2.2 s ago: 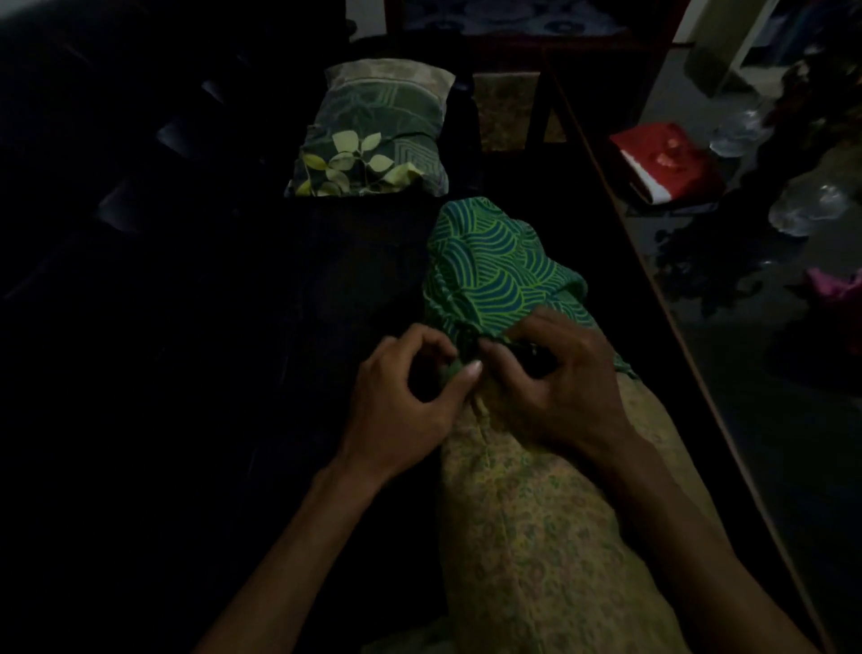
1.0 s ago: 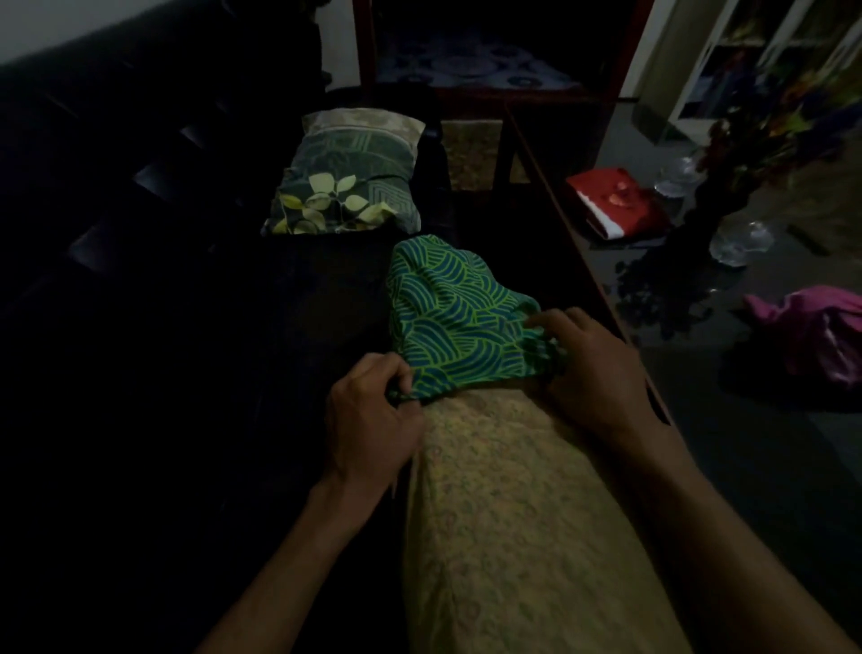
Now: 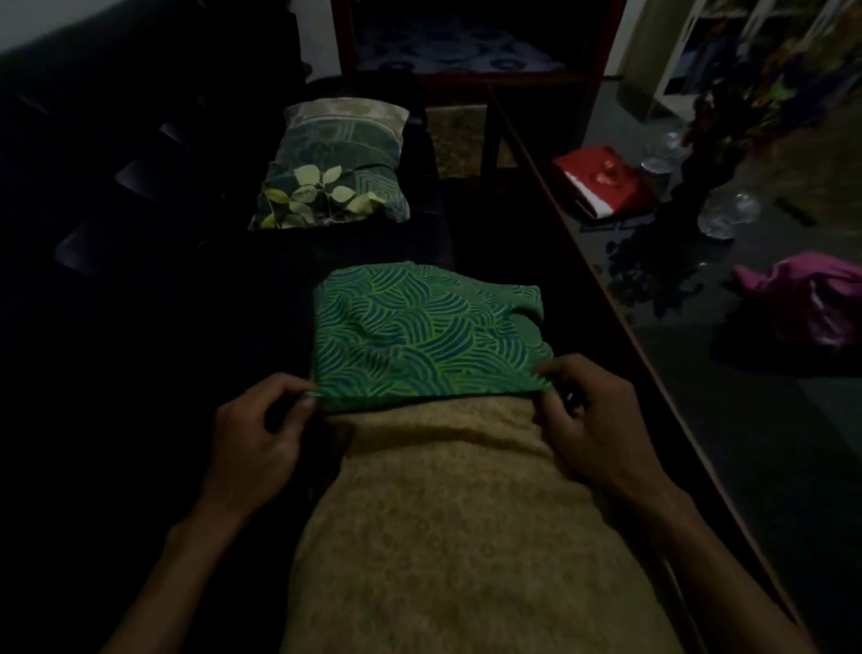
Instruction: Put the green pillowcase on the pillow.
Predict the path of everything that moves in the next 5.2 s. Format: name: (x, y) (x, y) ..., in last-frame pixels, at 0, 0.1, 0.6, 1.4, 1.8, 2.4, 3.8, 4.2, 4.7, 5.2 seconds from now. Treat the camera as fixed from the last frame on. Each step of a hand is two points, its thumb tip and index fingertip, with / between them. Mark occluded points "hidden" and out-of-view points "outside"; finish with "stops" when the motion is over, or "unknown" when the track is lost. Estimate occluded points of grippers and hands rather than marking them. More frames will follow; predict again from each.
green wave-patterned pillowcase: (428, 337) (418, 342) (399, 348) (426, 351) (425, 359) (397, 246) (346, 268) (337, 300) (328, 274) (378, 156)
beige floral pillow: (461, 499) (453, 505) (452, 511) (468, 522) (482, 530) (471, 444) (331, 466) (271, 509) (284, 516) (351, 376)
left hand: (314, 397)/(320, 395) (314, 411)/(318, 405) (409, 441)/(404, 452) (445, 415)/(440, 412) (460, 443)/(448, 437) (399, 336)/(392, 334) (257, 369)/(252, 368) (222, 398)/(243, 361) (233, 375)/(252, 365) (277, 271)/(286, 252)
right hand: (544, 388)/(532, 373) (530, 395)/(518, 378) (500, 395)/(488, 378) (525, 407)/(528, 397) (548, 401)/(542, 378) (469, 258)/(450, 238) (432, 365)/(436, 332) (349, 459)/(360, 427) (320, 373)/(310, 381) (336, 247)/(348, 252)

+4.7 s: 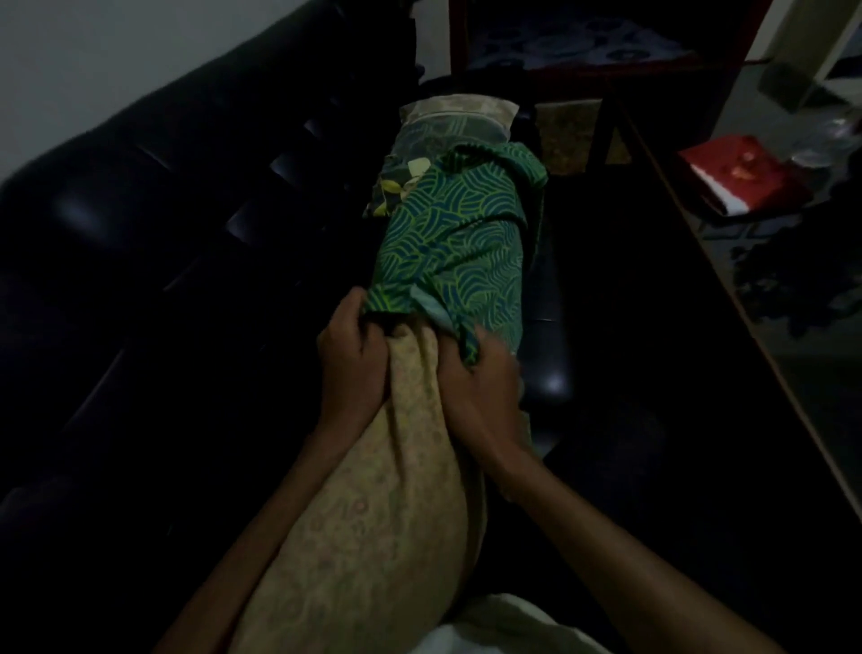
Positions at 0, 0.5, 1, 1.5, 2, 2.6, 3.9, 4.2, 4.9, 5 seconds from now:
green wave-patterned pillowcase: (458, 243) (514, 136) (491, 255) (469, 266) (452, 270) (444, 264) (498, 379) (500, 389) stops
beige floral pillow: (401, 452) (464, 341) (428, 378) (419, 385) (413, 392) (440, 373) (544, 507) (559, 496) (549, 483) (549, 476)
left hand: (369, 325)/(383, 319) (408, 241)/(417, 224) (409, 298)/(406, 293) (387, 314)/(378, 301) (365, 328)/(372, 302) (368, 299)/(375, 292) (473, 351)/(469, 309) (492, 347)/(499, 351) (491, 329)/(487, 320) (477, 318)/(483, 321)
right hand: (443, 331)/(432, 338) (465, 220)/(475, 225) (455, 373)/(458, 355) (412, 315)/(420, 321) (420, 382)/(434, 311) (498, 325)/(502, 306) (548, 463)/(502, 403) (538, 371)/(524, 353) (557, 319)/(565, 309) (569, 314)/(567, 312)

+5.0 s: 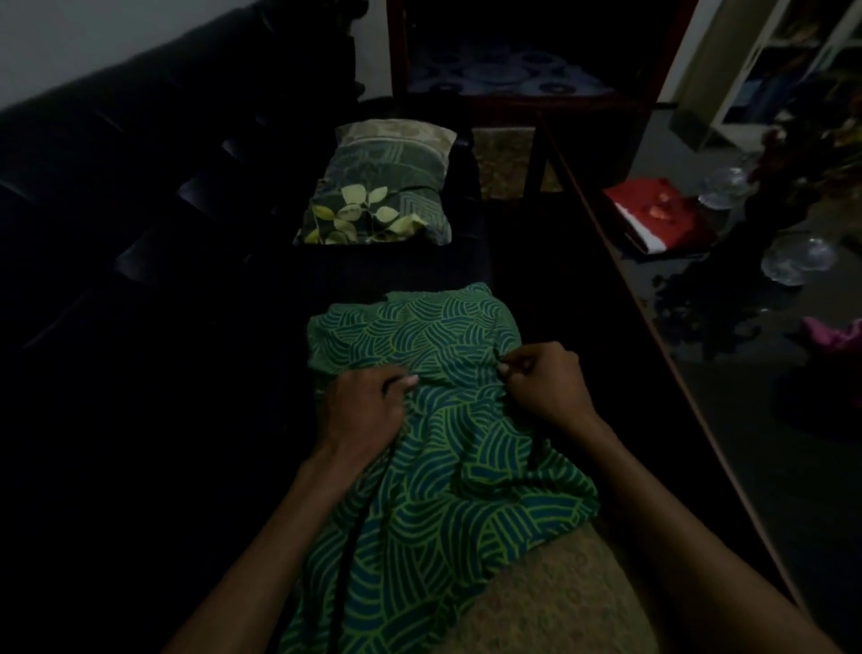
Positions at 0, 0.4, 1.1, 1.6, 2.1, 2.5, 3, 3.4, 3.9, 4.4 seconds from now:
green wave-patterned pillowcase: (434, 450) (439, 420) (427, 427) (431, 431) (434, 433) (453, 435) (450, 400) (445, 393) (448, 402) (498, 292)
beige floral pillow: (485, 553) (472, 517) (465, 539) (462, 514) (455, 517) (469, 504) (457, 453) (453, 440) (456, 446) (500, 347)
left hand: (407, 377)/(413, 380) (456, 456)/(460, 472) (443, 439)/(444, 449) (404, 353)/(403, 367) (424, 377)/(423, 373) (477, 362)/(468, 335) (449, 298)/(445, 294) (469, 279)/(461, 294) (509, 297)/(471, 316) (520, 144)/(505, 139)
right hand: (504, 368)/(502, 364) (485, 310)/(501, 302) (488, 344)/(484, 333) (503, 379)/(496, 380) (501, 346)/(499, 340) (529, 355)/(520, 367) (516, 316)/(512, 321) (513, 313)/(510, 324) (530, 361)/(525, 373) (568, 144)/(548, 166)

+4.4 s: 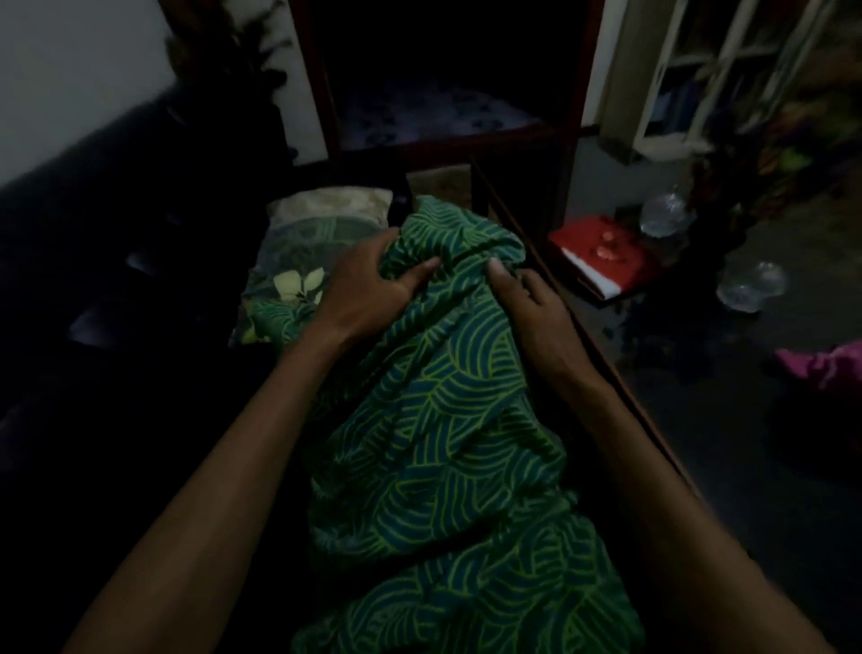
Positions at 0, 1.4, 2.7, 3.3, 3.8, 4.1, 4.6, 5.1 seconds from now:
green wave-patterned pillowcase: (444, 432) (451, 541) (439, 566) (433, 568) (417, 588) (410, 591) (409, 605) outside
beige floral pillow: (458, 506) (477, 641) outside outside outside outside outside outside
left hand: (438, 258)/(423, 247) (472, 440)/(456, 336) (435, 440)/(406, 364) (425, 429)/(409, 405) (348, 466)/(337, 479) (348, 493)/(346, 494) (393, 485)/(370, 400) (332, 513)/(333, 446)
right hand: (490, 260)/(476, 273) (495, 449)/(510, 385) (477, 422)/(473, 383) (482, 429)/(468, 410) (414, 406)/(419, 418) (415, 395)/(427, 431) (409, 420)/(419, 434) (417, 376)/(416, 388)

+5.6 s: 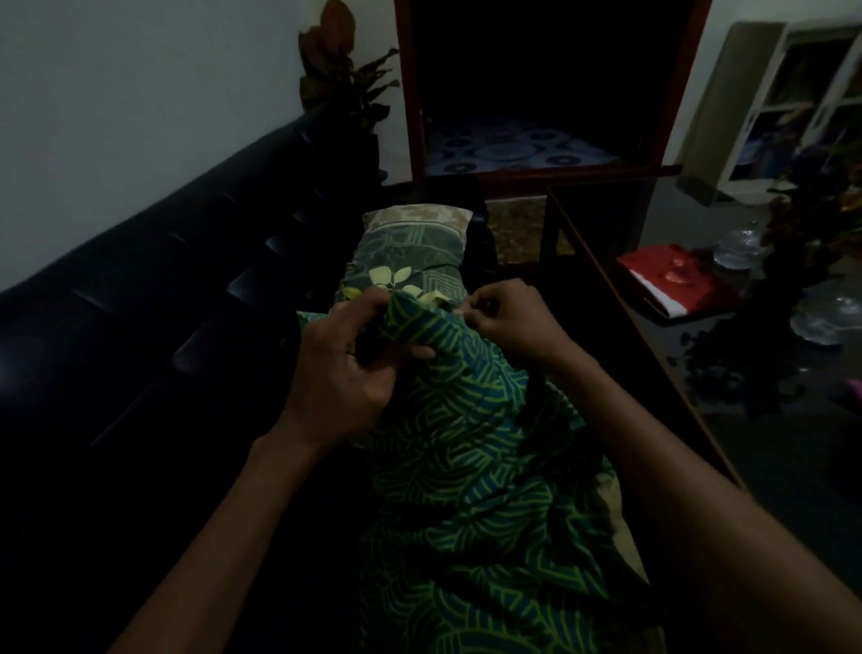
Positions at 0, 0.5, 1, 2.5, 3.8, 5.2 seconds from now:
green wave-patterned pillowcase: (478, 479) (460, 433) (443, 429) (505, 458) (485, 444) (528, 500)
beige floral pillow: (498, 546) (487, 516) (476, 517) (534, 550) (510, 539) (552, 605)
left hand: (422, 341)/(421, 321) (390, 217)/(389, 222) (407, 199)/(400, 209) (505, 243)/(496, 238) (489, 242)/(471, 237) (455, 643)/(446, 637)
right hand: (455, 312)/(459, 323) (503, 356)/(509, 333) (504, 433)/(506, 438) (633, 617)/(653, 639) (522, 491)/(535, 455) outside/(592, 612)

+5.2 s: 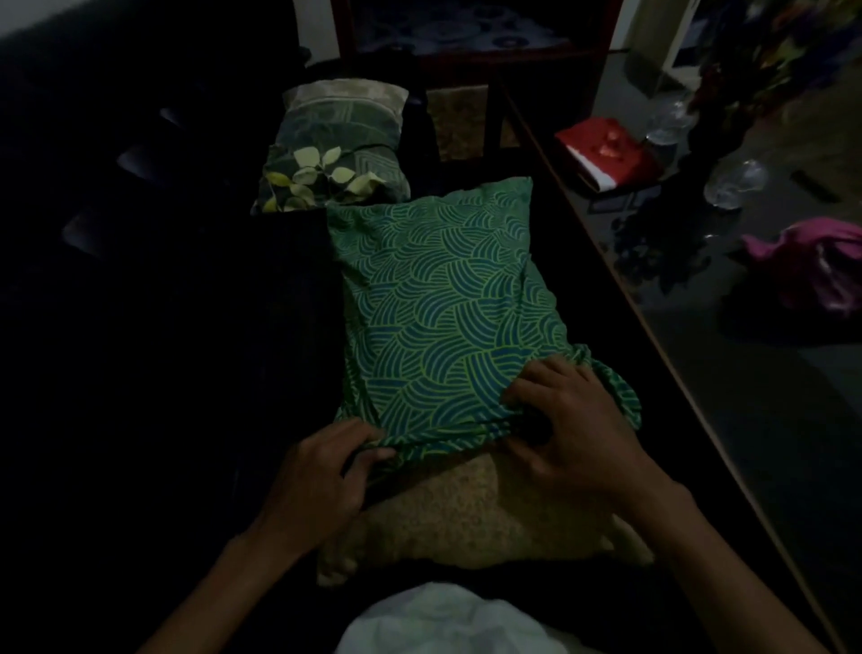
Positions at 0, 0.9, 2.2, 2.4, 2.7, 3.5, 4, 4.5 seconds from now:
green wave-patterned pillowcase: (451, 324) (426, 313) (407, 359) (404, 373) (336, 224) (366, 280) (395, 235) (328, 85)
beige floral pillow: (471, 405) (482, 420) (451, 443) (444, 436) (476, 339) (489, 414) (528, 344) (432, 276)
left hand: (387, 439)/(382, 443) (453, 415)/(425, 390) (333, 390)/(330, 399) (309, 348)/(318, 359) (434, 232)/(429, 243) (450, 371)/(414, 298) (464, 341)/(461, 316) (322, 176)/(339, 123)
right hand: (503, 439)/(506, 406) (556, 359)/(550, 343) (353, 356)/(383, 362) (370, 338)/(386, 340) (356, 185)/(379, 181) (422, 382)/(428, 276) (537, 288)/(518, 242) (451, 154)/(441, 128)

